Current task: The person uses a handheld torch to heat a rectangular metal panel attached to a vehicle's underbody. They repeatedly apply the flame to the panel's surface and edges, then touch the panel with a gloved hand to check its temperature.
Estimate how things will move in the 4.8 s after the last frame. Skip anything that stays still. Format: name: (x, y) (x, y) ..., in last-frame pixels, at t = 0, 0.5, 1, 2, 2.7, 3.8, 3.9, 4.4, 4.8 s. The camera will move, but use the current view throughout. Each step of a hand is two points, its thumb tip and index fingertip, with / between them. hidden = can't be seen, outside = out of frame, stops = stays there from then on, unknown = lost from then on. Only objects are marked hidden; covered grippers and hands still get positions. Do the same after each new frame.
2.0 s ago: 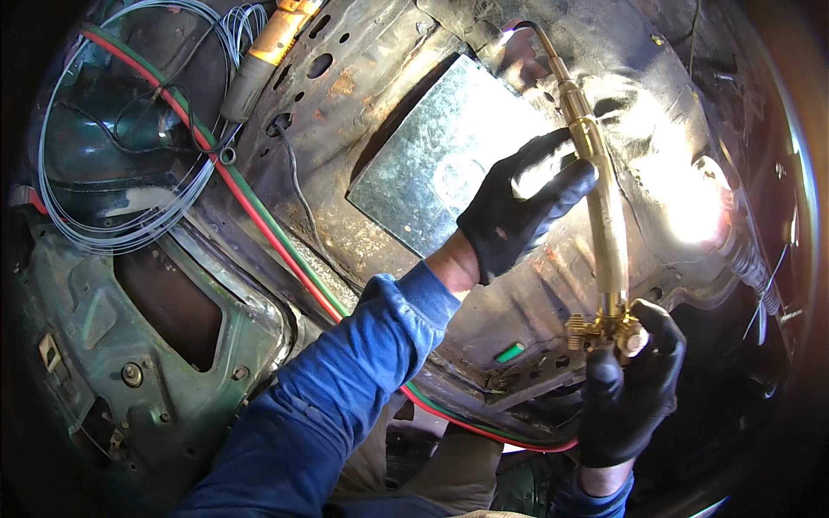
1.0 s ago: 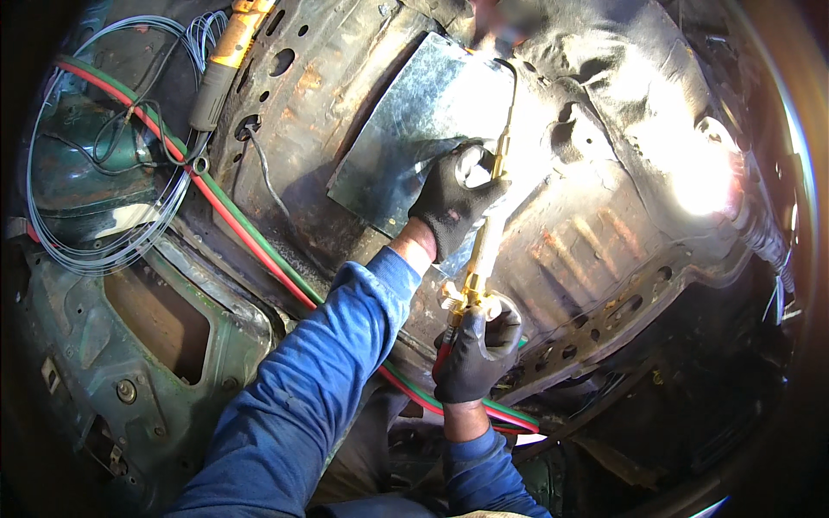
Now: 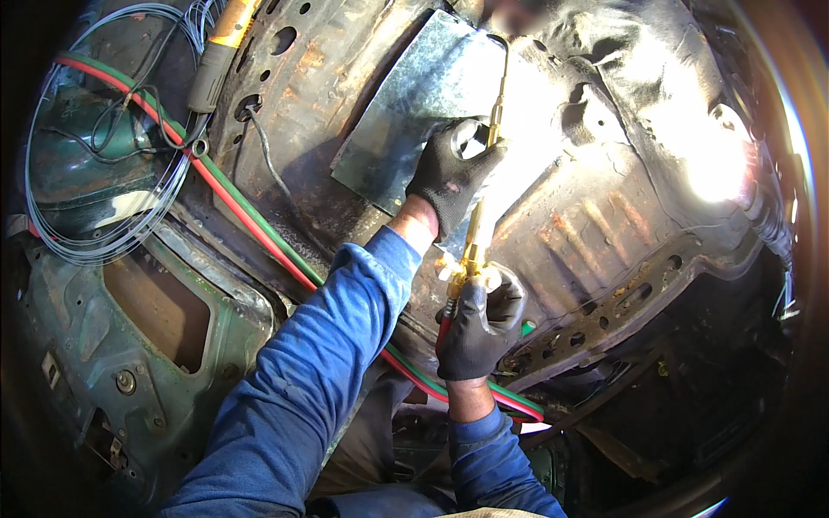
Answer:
brass welding torch: (486, 190) (485, 190) (484, 189) (505, 186) (508, 181) (513, 190) (516, 190) (537, 213) (580, 277)
rectangular galvanized metal panel: (439, 127) (439, 127) (439, 127) (439, 127) (464, 131) (457, 132) (458, 129) (459, 131) (468, 132)
left hand: (504, 149)/(496, 147) (505, 150)/(495, 146) (503, 149)/(494, 146) (451, 103)/(444, 92) (389, 95)/(384, 108) (382, 94)/(374, 105) (381, 92)/(373, 103) (383, 93)/(373, 100) (383, 94)/(379, 93)
right hand: (471, 282)/(492, 269) (471, 282)/(491, 269) (473, 283)/(488, 264) (489, 294)/(509, 283) (503, 290)/(516, 267) (499, 301)/(520, 278) (502, 300)/(521, 278) (521, 323)/(537, 302) (552, 397)/(570, 375)

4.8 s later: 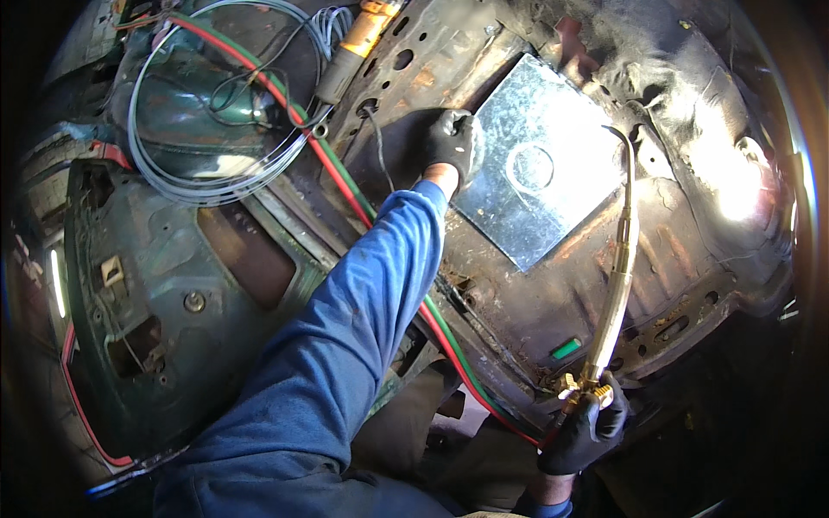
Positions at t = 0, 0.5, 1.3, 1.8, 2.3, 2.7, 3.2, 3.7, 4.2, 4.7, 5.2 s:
brass welding torch: (619, 285) (647, 367) (626, 431) (593, 424) (597, 420) (590, 418) (584, 420) (571, 417) (577, 414) (578, 407) (577, 417)
green lighter: (565, 348) (565, 348) (569, 318) (573, 312) (561, 293) (557, 277) (552, 297) (558, 293) (557, 296) (553, 288) (548, 393)
left hand: (470, 118)/(466, 117) (524, 231)/(520, 220) (570, 319)/(568, 308) (566, 269)/(589, 294) (563, 276)/(571, 266) (573, 278)/(569, 259) (554, 254)/(568, 265) (558, 247)/(563, 281) (554, 246)/(568, 286) (543, 241)/(560, 260) (557, 364)/(562, 366)
right hand: (584, 395)/(603, 377) (596, 488)/(626, 461) (587, 511)/(596, 492) (580, 514)/(578, 493) (581, 512)/(579, 489) (576, 512)/(570, 489) (571, 515)/(566, 491) (562, 510)/(556, 488) (569, 508)/(559, 488) (570, 501)/(558, 481) (568, 504)/(558, 479)

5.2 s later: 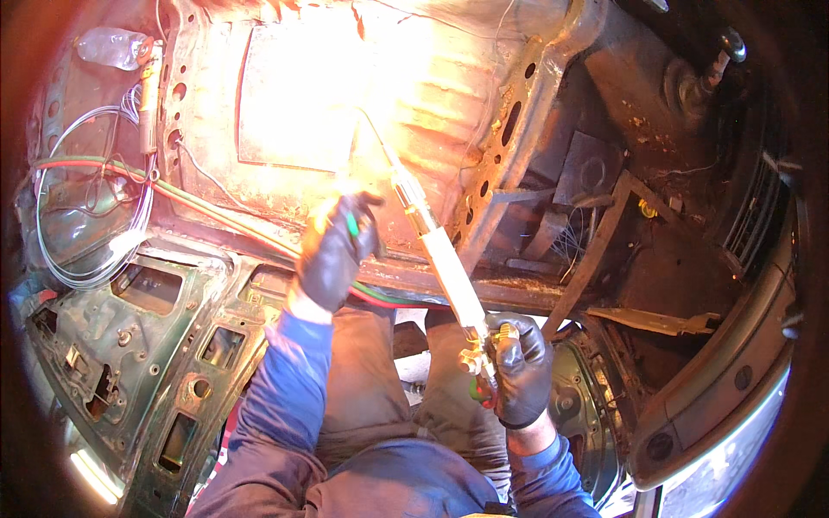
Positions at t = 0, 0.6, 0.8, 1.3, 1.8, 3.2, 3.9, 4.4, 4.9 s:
brass welding torch: (437, 243) (399, 253) (382, 243) (347, 215) (323, 189) (269, 159) (273, 150) (286, 152) (182, 63)
left hand: (344, 196)/(380, 205) (416, 263)/(426, 277) (398, 258)/(407, 277) (360, 218)/(374, 246) (321, 194)/(334, 218) (264, 160)/(301, 190) (278, 159)/(311, 188) (284, 149)/(325, 184) (191, 24)/(248, 23)
right hand: (509, 343)/(487, 325) (463, 358)/(455, 327) (449, 364)/(443, 313) (486, 237)/(502, 219) (674, 308)/(718, 284) unknown

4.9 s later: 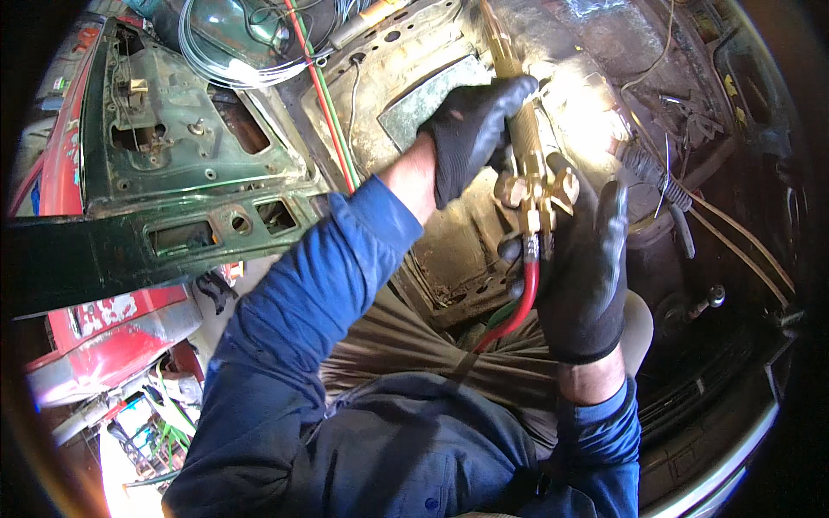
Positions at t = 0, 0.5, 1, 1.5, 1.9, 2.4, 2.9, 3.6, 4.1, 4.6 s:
brass welding torch: (518, 104) (588, 86) (575, 80) (560, 63) (562, 56) (547, 65) (548, 70) (543, 86) stops
rectangular galvanized metal panel: (438, 110) (438, 110) (438, 110) (438, 110) (455, 122) (459, 120) (456, 117) (460, 128) stops
left hand: (529, 87)/(536, 111) (550, 85)/(522, 100) (383, 113)/(378, 111) (395, 95)/(398, 97) (419, 106)/(414, 105) (416, 102)/(410, 105) (414, 102)/(408, 103) (422, 100)/(412, 105) (424, 103)/(416, 110) (421, 101)/(412, 103)
right hand: (632, 186)/(546, 161) (641, 166)/(608, 155) (614, 147)/(606, 146) (566, 153)/(586, 134) (562, 186)/(581, 130) (537, 157)/(556, 117) (550, 115)/(575, 141) (541, 129)/(573, 149) (536, 121)/(568, 151) (539, 125)/(570, 157)

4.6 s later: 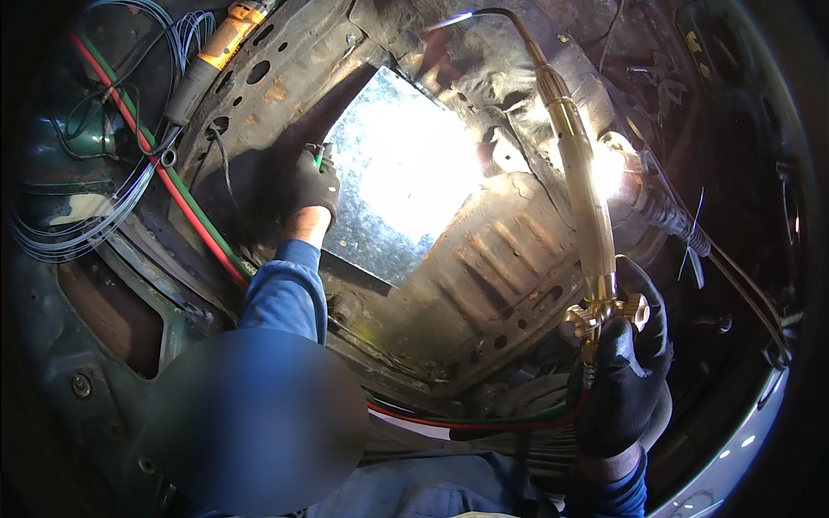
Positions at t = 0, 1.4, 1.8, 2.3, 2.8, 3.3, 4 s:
brass welding torch: (579, 162) (551, 137) (534, 115) (502, 111) (509, 108) (539, 121) (607, 170)
green lighter: (319, 158) hidden (341, 231) (310, 220) (312, 209) (299, 197) (282, 186)
rectangular galvanized metal panel: (398, 176) (407, 163) (388, 173) (399, 170) (405, 167) (384, 165) (384, 165)
left hand: (328, 150)/(316, 154) (335, 151)/(326, 131) (342, 227)/(297, 210) (321, 212)/(315, 219) (323, 204)/(299, 213) (313, 203)/(293, 210) (303, 193)/(283, 187)
right hand: (621, 320)/(615, 276) (583, 324)/(606, 265) (608, 309)/(640, 246) (575, 310)/(580, 261) (603, 286)/(591, 243) (613, 304)/(621, 248) (631, 345)/(667, 305)

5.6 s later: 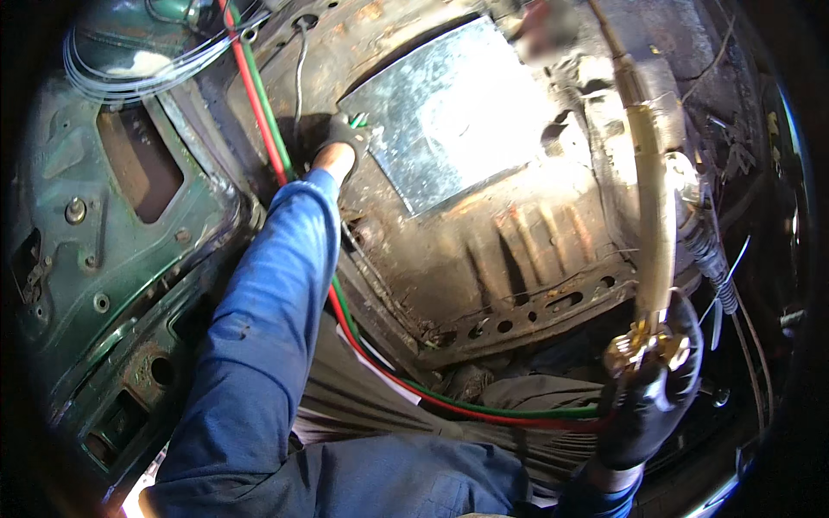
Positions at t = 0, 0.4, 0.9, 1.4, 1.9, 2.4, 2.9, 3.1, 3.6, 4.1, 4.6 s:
brass welding torch: (649, 162) (674, 117) (659, 216) (649, 252) (623, 257) (650, 260) (633, 260) (644, 261) (641, 254) (653, 243) (649, 236)
green lighter: (358, 122) (365, 117) (359, 108) (353, 106) (353, 113) (353, 119) (353, 125) (371, 132) (362, 143) (375, 160) (384, 172)
left hand: (371, 130)/(359, 125) (378, 127)/(361, 125) (377, 121)/(356, 111) (378, 122)/(352, 108) (370, 112)/(346, 106) (368, 116)/(343, 116) (372, 139)/(359, 120) (385, 146)/(368, 120) (385, 144)/(366, 122) (391, 164)/(385, 143) (405, 185)/(383, 136)
right hand: (658, 368)/(674, 294) (718, 302)/(717, 244) (660, 369)/(695, 312) (645, 387)/(683, 330) (628, 404)/(675, 340) (639, 431)/(688, 357) (624, 434)/(677, 350) (626, 441)/(684, 354) (625, 442)/(680, 348) (650, 435)/(686, 341) (652, 422)/(690, 333)

